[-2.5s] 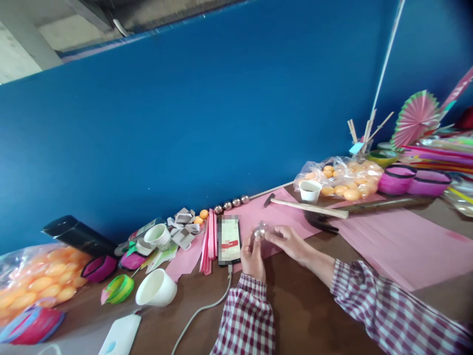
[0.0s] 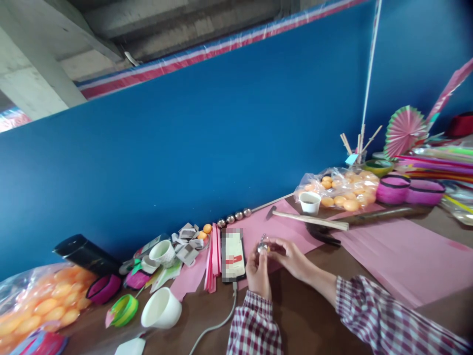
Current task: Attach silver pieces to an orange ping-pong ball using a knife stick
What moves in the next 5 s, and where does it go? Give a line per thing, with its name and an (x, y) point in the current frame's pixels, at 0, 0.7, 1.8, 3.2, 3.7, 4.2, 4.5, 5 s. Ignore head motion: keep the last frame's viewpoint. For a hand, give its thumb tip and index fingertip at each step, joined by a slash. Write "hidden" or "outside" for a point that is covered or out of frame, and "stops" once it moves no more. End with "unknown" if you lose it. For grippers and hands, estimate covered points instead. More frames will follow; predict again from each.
orange ping-pong ball with silver studs: (263, 248) (263, 249) (266, 247) (261, 258) (271, 256) (267, 254) (264, 252) (261, 250)
left hand: (262, 250)/(259, 241) (262, 250)/(261, 242) (264, 249)/(261, 238) (252, 251)/(263, 246) (265, 253)/(269, 246) unknown
right hand: (267, 252)/(263, 242) (267, 255)/(261, 243) (269, 248)/(264, 240) (282, 236)/(276, 243) (279, 246)/(274, 243) (286, 230)/(279, 224) (305, 217)/(298, 214) (307, 225)/(301, 221)

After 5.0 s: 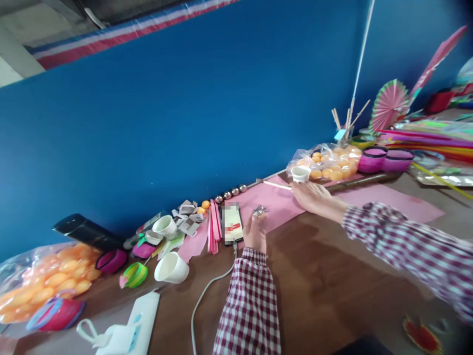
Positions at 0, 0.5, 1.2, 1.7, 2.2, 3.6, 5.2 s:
small hammer with pale wooden handle: (290, 188) (291, 219) (293, 219) (293, 208) (293, 217) (295, 213) (295, 192)
right hand: (298, 193)/(293, 191) (310, 224)/(294, 211) (311, 225)/(296, 211) (314, 218)/(299, 206) (313, 224)/(299, 212) (312, 222)/(298, 212) (278, 205)/(267, 200)

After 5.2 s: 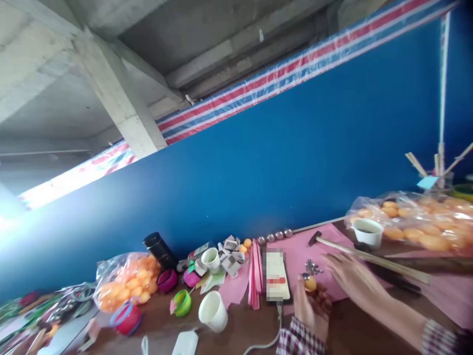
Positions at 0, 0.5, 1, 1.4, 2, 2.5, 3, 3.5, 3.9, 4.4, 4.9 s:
orange ping-pong ball with silver studs: (309, 283) (310, 284) (311, 285) (311, 282) (312, 277) (317, 275) stops
left hand: (298, 273)/(314, 281) (295, 279)/(305, 270) (295, 279)/(299, 266) (297, 276)/(302, 269) (305, 275)/(304, 266) (314, 277)/(311, 265) (311, 275)/(309, 264) (312, 275)/(310, 264) (315, 277)/(308, 263) stops
right hand: (336, 266)/(320, 256) (326, 273)/(314, 270) (322, 271)/(316, 271) (326, 272)/(320, 271) (329, 273)/(328, 275) (329, 273)/(328, 279) (329, 274)/(327, 280) stops

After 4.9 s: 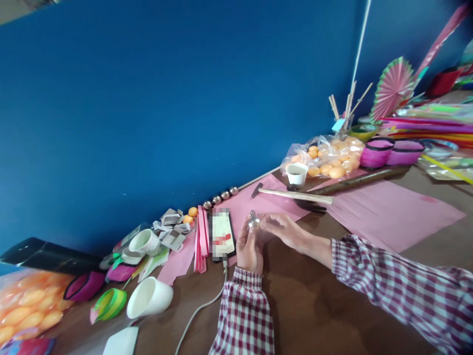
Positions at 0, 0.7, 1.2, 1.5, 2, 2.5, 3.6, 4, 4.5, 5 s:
right hand: (262, 223)/(261, 228) (262, 223)/(264, 229) (263, 223)/(263, 228) (262, 223)/(262, 228) (261, 223)/(263, 228) (262, 224)/(263, 229) (262, 225)/(261, 226) (261, 226)/(254, 217) stops

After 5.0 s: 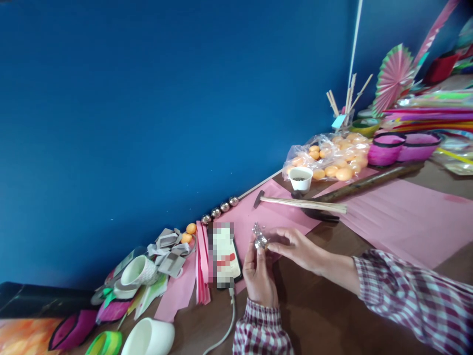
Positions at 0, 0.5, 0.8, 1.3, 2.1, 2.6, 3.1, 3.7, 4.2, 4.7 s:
orange ping-pong ball with silver studs: (262, 243) (261, 242) (262, 245) (259, 247) (256, 250) stops
small hammer with pale wooden handle: (298, 203) (298, 203) (298, 203) (300, 205) (305, 258) (309, 258) (311, 262) (309, 217) (303, 208) (299, 202)
left hand: (262, 247)/(255, 234) (261, 248)/(253, 234) (263, 248)/(256, 235) (252, 249)/(256, 247) (252, 251)/(251, 246) (251, 250)/(252, 247) (250, 250)/(252, 250) stops
right hand: (268, 246)/(260, 236) (267, 244)/(260, 236) (268, 246)/(260, 235) (313, 212)/(302, 208) (357, 282)/(327, 258) (365, 286)/(330, 260) (369, 293)/(334, 266) (339, 228)/(320, 216) unknown

